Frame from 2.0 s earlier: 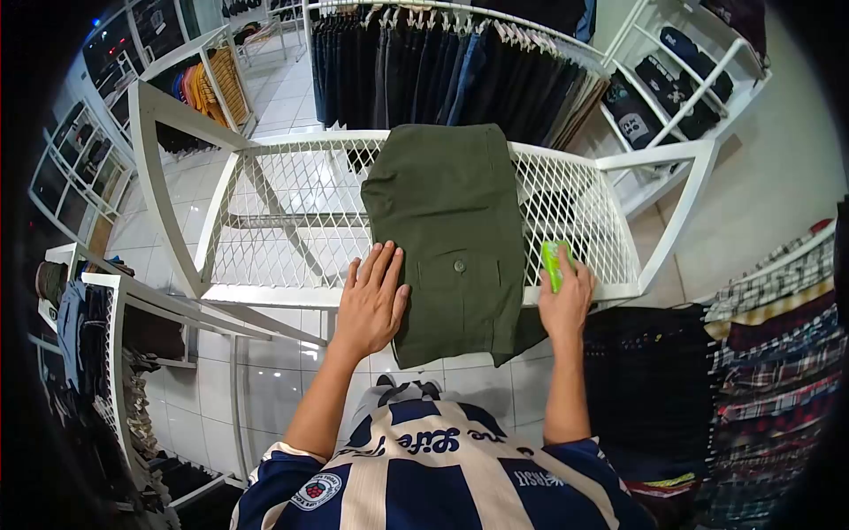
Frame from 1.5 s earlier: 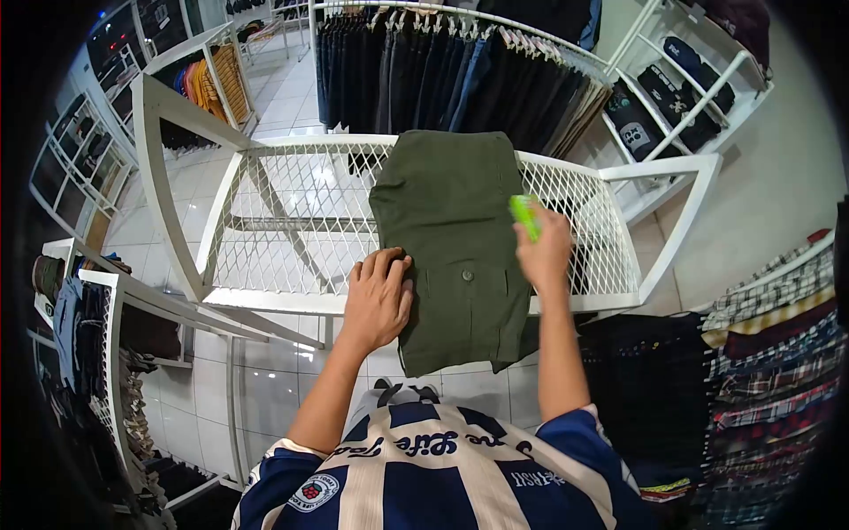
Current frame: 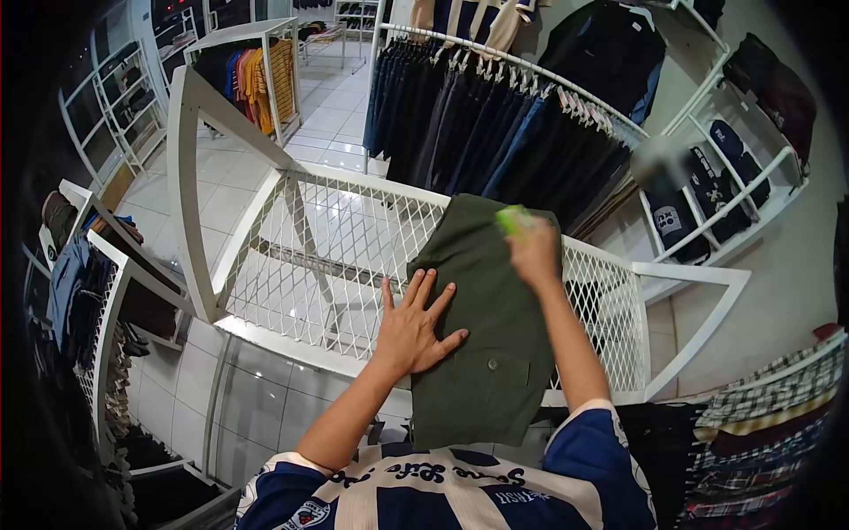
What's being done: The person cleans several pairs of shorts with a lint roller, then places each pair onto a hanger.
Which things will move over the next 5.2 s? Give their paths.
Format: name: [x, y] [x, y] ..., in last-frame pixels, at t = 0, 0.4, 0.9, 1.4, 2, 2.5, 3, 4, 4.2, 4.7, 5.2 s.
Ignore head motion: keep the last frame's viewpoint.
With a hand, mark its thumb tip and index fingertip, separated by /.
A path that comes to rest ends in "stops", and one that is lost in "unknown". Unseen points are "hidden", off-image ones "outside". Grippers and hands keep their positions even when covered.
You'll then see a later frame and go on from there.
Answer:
olive green shorts: [484, 311] [484, 311] [484, 311] [484, 311] [484, 311] [484, 311] [483, 328] [413, 318] [420, 320] [436, 326] [458, 315]
bright green lint roller: [512, 220] [506, 202] [573, 211] [542, 314] [559, 378] [592, 365] stops
right hand: [512, 239]/[514, 213] [505, 214]/[507, 197] [571, 218]/[578, 206] [536, 335]/[555, 309] [551, 395]/[571, 376] [587, 385]/[606, 377] [526, 416]/[531, 388] [499, 407]/[526, 384] [514, 404]/[539, 383] [540, 409]/[558, 392] [553, 389]/[562, 380]

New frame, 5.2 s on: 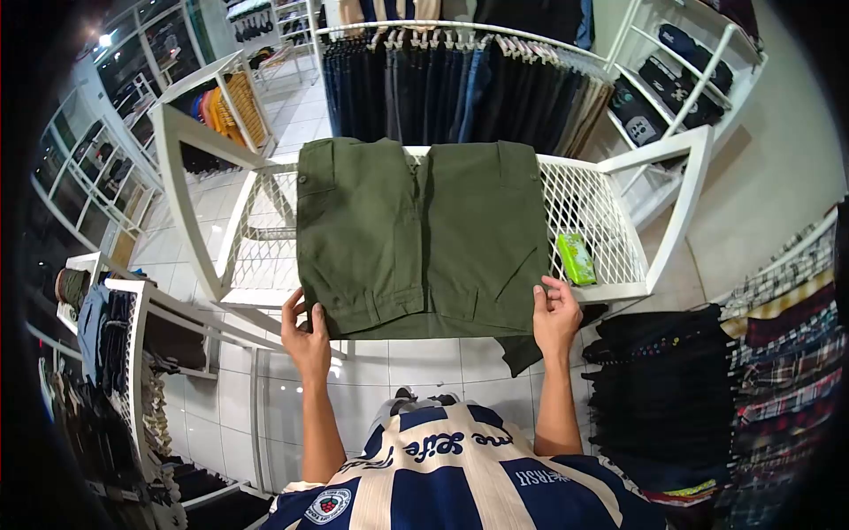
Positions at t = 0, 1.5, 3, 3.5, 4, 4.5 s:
olive green shorts: [422, 236] [398, 217] stops
bright green lint roller: [576, 258] [476, 207] [380, 193] [377, 133] [357, 120] [328, 216]
left hand: [315, 305]/[303, 290] [426, 276]/[423, 249] [385, 286]/[320, 267] [385, 287]/[320, 269] [385, 288]/[321, 269] [355, 292]/[320, 268]
right hand: [536, 289]/[544, 279] [476, 222]/[484, 193] [395, 210]/[384, 192] [379, 145]/[379, 131] [358, 130]/[356, 113] [341, 238]/[321, 216]

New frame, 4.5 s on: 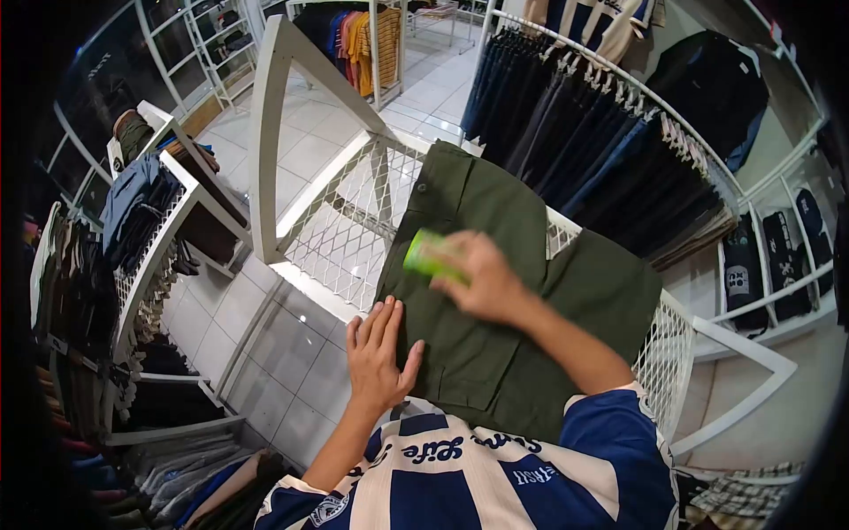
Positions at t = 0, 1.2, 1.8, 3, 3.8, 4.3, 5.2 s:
olive green shorts: [517, 272] [517, 272] [516, 292] [532, 277] [532, 287] [528, 295] [544, 273]
bright green lint roller: [434, 256] [644, 406] stops
left hand: [419, 347]/[396, 303] [406, 356]/[403, 316] [390, 345]/[394, 351] [478, 377]/[491, 375] [471, 389]/[466, 394] [436, 394]/[454, 390] [307, 448]/[299, 435]
right hand: [435, 287]/[426, 253] [634, 407]/[658, 399] [583, 435]/[576, 429] [576, 407]/[571, 405] [540, 427]/[546, 423] [562, 438]/[567, 425] [330, 443]/[322, 435]

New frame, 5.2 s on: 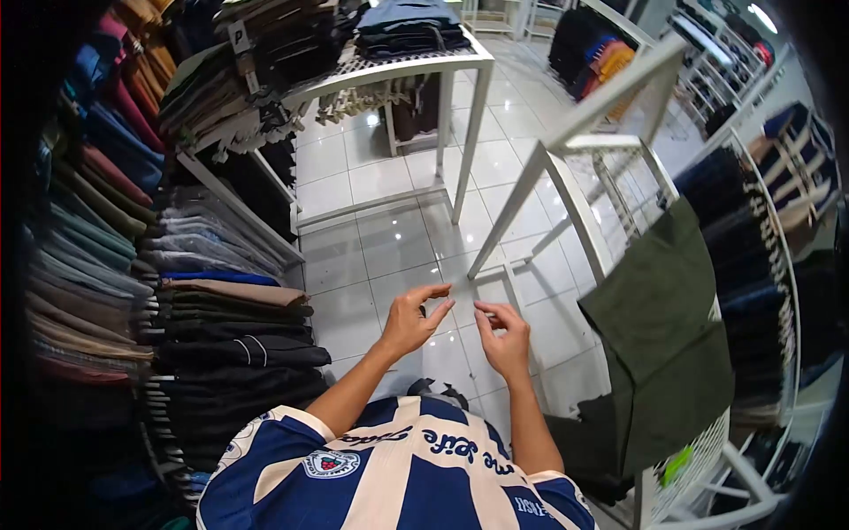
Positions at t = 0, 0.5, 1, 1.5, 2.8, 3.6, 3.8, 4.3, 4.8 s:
black clip hanger: hidden hidden [422, 98] [442, 93] [443, 114] [393, 232] [426, 298] [523, 374] [570, 410]
left hand: [451, 303]/[449, 287] [410, 132]/[410, 128] [414, 110]/[416, 104] [423, 114]/[430, 111] [429, 137]/[432, 135] [380, 288]/[382, 268] [379, 334]/[392, 314] [464, 342]/[499, 352] [561, 340]/[585, 321]
right hand: [480, 313]/[479, 302] [421, 124]/[419, 126] [420, 90]/[419, 92] [439, 86]/[440, 90] [445, 130]/[448, 134] [459, 259]/[455, 249] [511, 284]/[505, 268] [598, 421]/[584, 410] [583, 478]/[579, 470]

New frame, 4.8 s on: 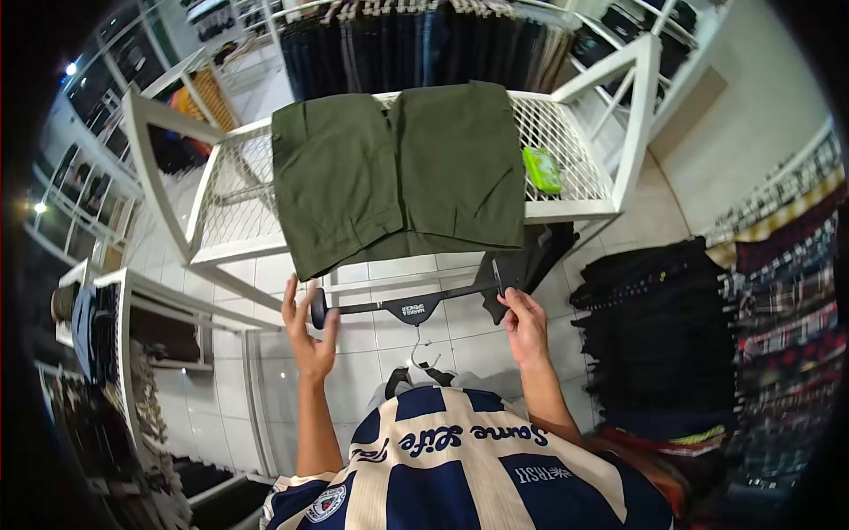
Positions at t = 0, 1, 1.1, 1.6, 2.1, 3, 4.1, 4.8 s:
black clip hanger: [413, 307] [423, 289] [423, 289] [420, 275] [421, 280] [419, 284] [417, 269] [423, 272]
left hand: [331, 310]/[314, 283] [323, 304]/[332, 303] [320, 303]/[329, 301] [319, 295]/[328, 293] [322, 299]/[333, 302] [304, 265]/[307, 271] [311, 276]/[312, 281] [308, 270]/[313, 279]
right hand: [510, 291]/[503, 291] [521, 270]/[516, 270] [519, 265]/[514, 265] [519, 261]/[534, 253] [332, 309]/[333, 312] [335, 310]/[338, 317] [326, 287]/[330, 295] [522, 242]/[523, 240]

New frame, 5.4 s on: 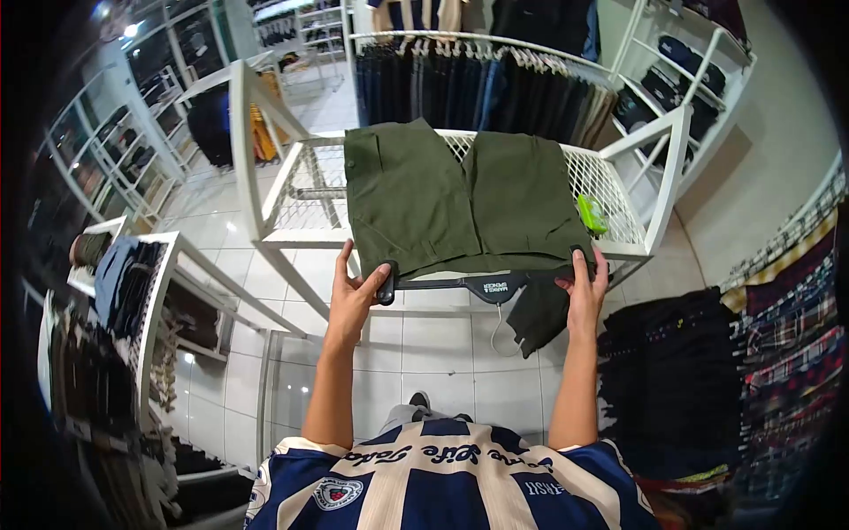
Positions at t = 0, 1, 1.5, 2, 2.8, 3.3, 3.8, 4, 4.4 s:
olive green shorts: [464, 201] [413, 467] [474, 454] [498, 408] [489, 287] [527, 285] [541, 281] [541, 306] [539, 317]
black clip hanger: [495, 286] [432, 447] [513, 371] [528, 328] [531, 286] [552, 288] [578, 269] stops
left hand: [383, 263]/[369, 247] outside [503, 421]/[495, 411] [519, 355]/[520, 350] [543, 299]/[538, 295] [546, 300]/[545, 289] [565, 287]/[567, 279] [567, 276]/[565, 269] [577, 265]/[570, 251]
right hand: [579, 252]/[587, 245] [474, 338]/[482, 345] [505, 398]/[497, 400] [527, 371]/[521, 367] [535, 340]/[540, 331] [555, 310]/[558, 302] [573, 274]/[576, 269] [575, 275]/[581, 273] [576, 284]/[581, 280]

